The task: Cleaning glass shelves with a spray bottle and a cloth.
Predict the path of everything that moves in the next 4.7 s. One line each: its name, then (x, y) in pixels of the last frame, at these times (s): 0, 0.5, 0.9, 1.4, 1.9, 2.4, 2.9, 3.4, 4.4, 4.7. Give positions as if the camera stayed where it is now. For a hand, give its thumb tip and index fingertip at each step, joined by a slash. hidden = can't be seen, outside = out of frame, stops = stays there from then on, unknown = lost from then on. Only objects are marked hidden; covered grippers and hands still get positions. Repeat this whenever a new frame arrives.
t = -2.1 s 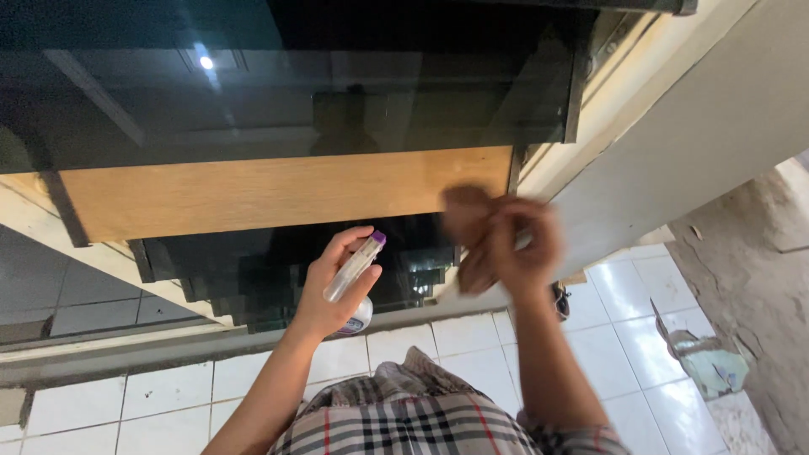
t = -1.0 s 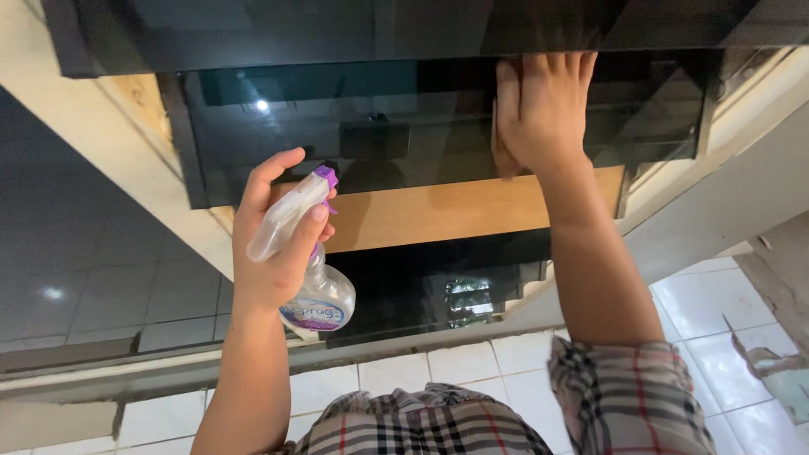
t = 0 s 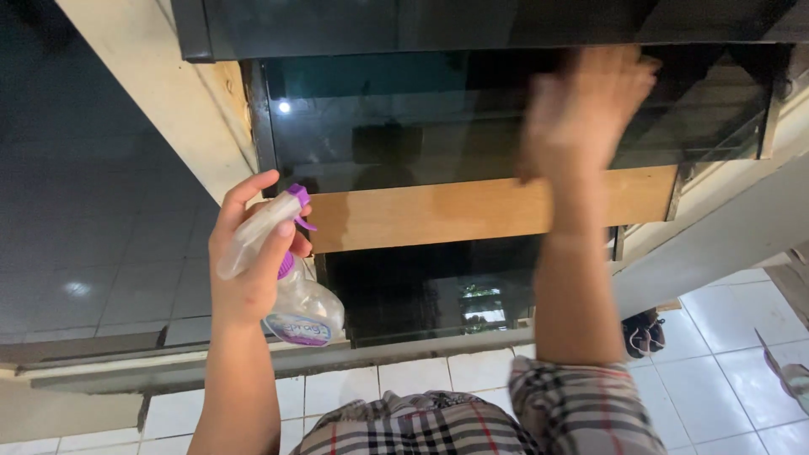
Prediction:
clear spray bottle with purple nozzle: (288, 268) (339, 259) (359, 258) (361, 262) (352, 266) (293, 274) (233, 294) (275, 278) (294, 274) (317, 272)
brown cloth: (556, 120) (435, 155) (565, 162) (517, 137) (520, 140) (378, 159) (252, 156) (644, 138) (565, 138) (428, 139)
left hand: (289, 222)/(274, 177) (344, 219)/(333, 161) (378, 221)/(369, 162) (387, 222)/(380, 161) (369, 229)/(354, 167) (298, 230)/(268, 172) (214, 253)/(197, 188) (282, 234)/(271, 175) (309, 232)/(299, 173) (342, 231)/(338, 170)
right hand: (544, 93)/(576, 52) (398, 150)/(393, 96) (553, 158)/(588, 93) (511, 83)/(532, 39) (481, 94)/(528, 55) (323, 141)/(331, 74) (194, 176)/(178, 79) (636, 100)/(692, 53) (551, 112)/(599, 62) (389, 151)/(421, 61)

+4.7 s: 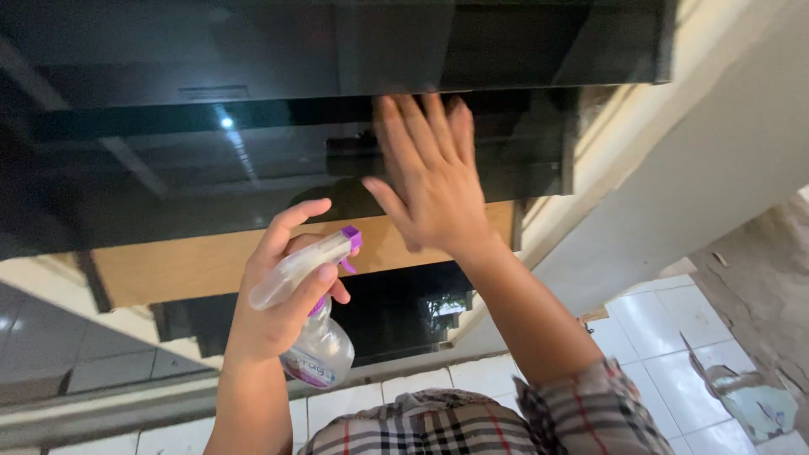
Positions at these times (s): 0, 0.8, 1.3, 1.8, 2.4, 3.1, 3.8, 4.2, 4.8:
clear spray bottle with purple nozzle: (312, 310) (325, 293) (331, 284) (324, 273) (308, 274) (312, 289) (318, 285) (330, 286) (351, 281)
brown cloth: (407, 171) (409, 161) (474, 140) (395, 160) (377, 156) (391, 179) (466, 173) (468, 149) (422, 166)
left hand: (334, 267)/(323, 206) (336, 251)/(308, 188) (333, 239)/(284, 184) (328, 228)/(281, 170) (321, 233)/(275, 161) (326, 250)/(291, 177) (338, 245)/(309, 175) (351, 245)/(323, 174) (353, 239)/(304, 180)
right hand: (370, 183)/(396, 100) (358, 150)/(384, 93) (427, 125)/(471, 47) (361, 177)/(359, 97) (339, 186)/(350, 96) (349, 197)/(366, 109) (433, 199)/(469, 120) (448, 114)/(473, 61) (385, 189)/(407, 104)

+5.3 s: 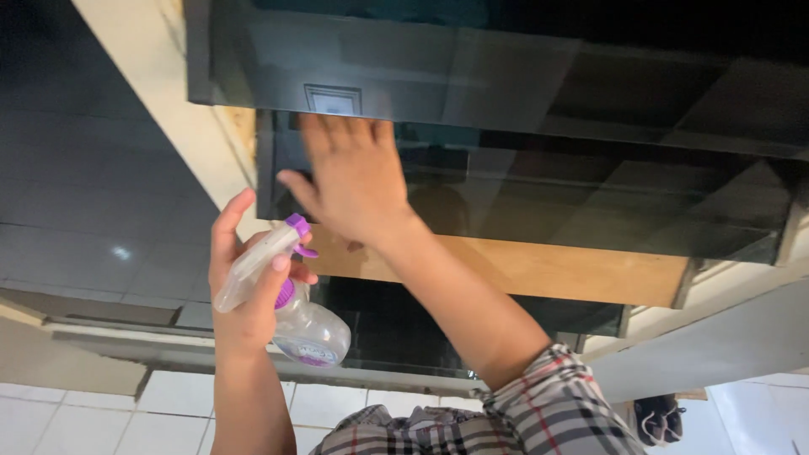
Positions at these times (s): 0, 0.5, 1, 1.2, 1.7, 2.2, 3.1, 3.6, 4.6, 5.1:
clear spray bottle with purple nozzle: (288, 296) (271, 294) (273, 295) (259, 294) (273, 293) (292, 292) (286, 287) (275, 285) (268, 277) (267, 280)
brown cloth: (348, 187) (538, 210) (346, 179) (366, 184) (486, 212) (494, 180) (403, 172) (585, 183) (308, 168) (426, 169)
left hand: (286, 253)/(248, 194) (276, 254)/(253, 193) (285, 264)/(281, 198) (271, 257)/(269, 190) (285, 260)/(283, 199) (310, 260)/(309, 200) (295, 250)/(282, 197) (286, 249)/(276, 192) (285, 251)/(297, 214) (274, 259)/(290, 223)
right hand: (287, 179)/(314, 107) (506, 226)/(549, 149) (298, 189)/(319, 117) (320, 165)/(335, 97) (452, 223)/(501, 159) (484, 137)/(512, 94) (380, 178)/(393, 106) (615, 128)/(614, 122) (259, 145)/(282, 112) (414, 179)/(428, 171)

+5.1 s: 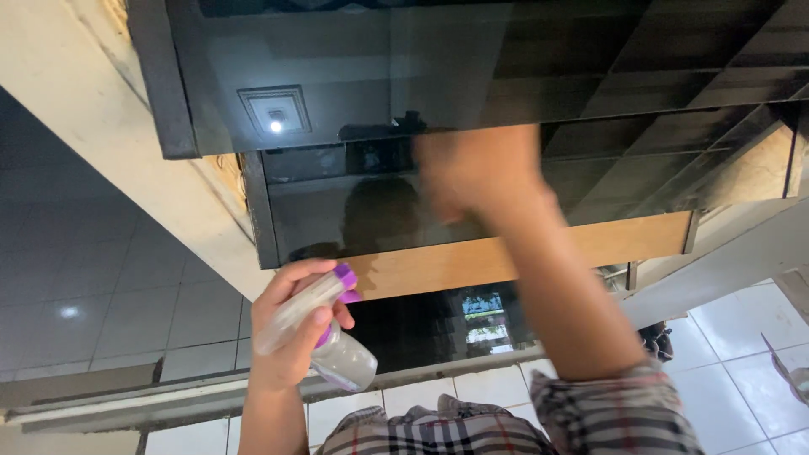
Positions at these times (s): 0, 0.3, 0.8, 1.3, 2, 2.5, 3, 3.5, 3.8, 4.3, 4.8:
clear spray bottle with purple nozzle: (324, 331) (291, 345) (339, 307) (293, 333) (257, 354) (266, 364) (273, 368) (291, 363) (339, 348) (385, 334) (377, 296)
brown cloth: (449, 179) (318, 216) (633, 204) (337, 237) (335, 244) (300, 220) (297, 220) (512, 227) (573, 224) (557, 199) (510, 221)
left hand: (327, 308)/(329, 265) (274, 323)/(275, 276) (372, 256)/(362, 200) (284, 292)/(255, 229) (245, 316)/(219, 257) (275, 326)/(260, 260) (289, 343)/(280, 266) (297, 338)/(302, 241) (355, 322)/(352, 231) (407, 322)/(399, 229) (416, 252)/(374, 166)
right hand: (439, 192)/(450, 182) (265, 240)/(243, 151) (643, 163)/(684, 131) (311, 274)/(286, 191) (318, 278)/(280, 209) (260, 262)/(235, 181) (251, 199)/(279, 194) (494, 223)/(497, 148) (552, 209)/(584, 145) (553, 151)/(556, 118) (490, 233)/(517, 164)

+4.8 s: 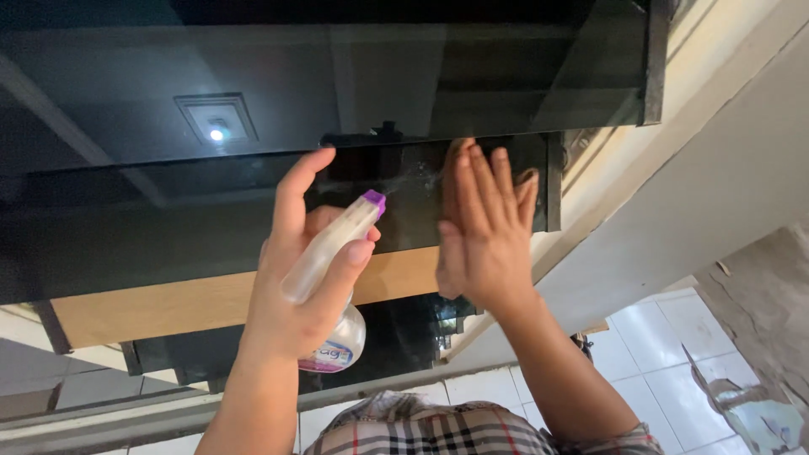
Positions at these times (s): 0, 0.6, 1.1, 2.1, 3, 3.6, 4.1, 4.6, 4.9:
clear spray bottle with purple nozzle: (331, 288) (317, 321) (324, 317) (279, 327) (308, 321) (298, 322) (329, 316) (351, 314) (317, 320)
brown cloth: (465, 212) (497, 209) (484, 181) (368, 177) (530, 168) (501, 172) (425, 189) (493, 187) (457, 169)
left hand: (370, 241)/(327, 155) (332, 278)/(283, 188) (335, 278)/(284, 187) (298, 290)/(267, 208) (333, 290)/(308, 208) (321, 292)/(303, 203) (357, 284)/(348, 198) (383, 285)/(374, 198) (341, 283)/(320, 203)
right hand: (446, 225)/(470, 156) (475, 186)/(496, 119) (477, 147)/(478, 137) (329, 164)/(322, 101) (527, 127)/(561, 88) (501, 133)/(506, 117) (400, 159)/(407, 115) (483, 195)/(490, 134) (443, 119)/(447, 94)

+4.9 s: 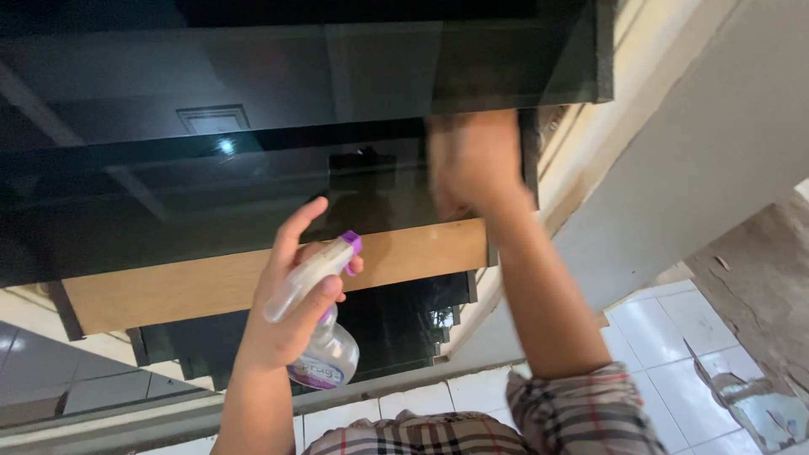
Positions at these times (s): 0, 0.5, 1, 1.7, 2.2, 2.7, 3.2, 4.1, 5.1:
clear spray bottle with purple nozzle: (321, 313) (315, 314) (300, 315) (333, 314) (365, 315) (353, 307) (364, 305) (251, 268) (220, 313)
brown cloth: (450, 171) (503, 177) (359, 188) (568, 176) (378, 194) (534, 183) (484, 161) (442, 95) (321, 61)
left hand: (343, 277)/(322, 205) (326, 279)/(292, 210) (309, 277)/(262, 209) (358, 286)/(331, 214) (392, 295)/(368, 213) (379, 291)/(358, 209) (393, 285)/(372, 206) (238, 239)/(176, 107) (176, 290)/(172, 182)
right hand: (435, 124)/(438, 101) (489, 136)/(507, 83) (320, 164)/(315, 103) (547, 153)/(576, 98) (341, 216)/(331, 138) (512, 178)/(548, 112) (462, 121)/(479, 96) (371, 89)/outside (238, 42)/outside

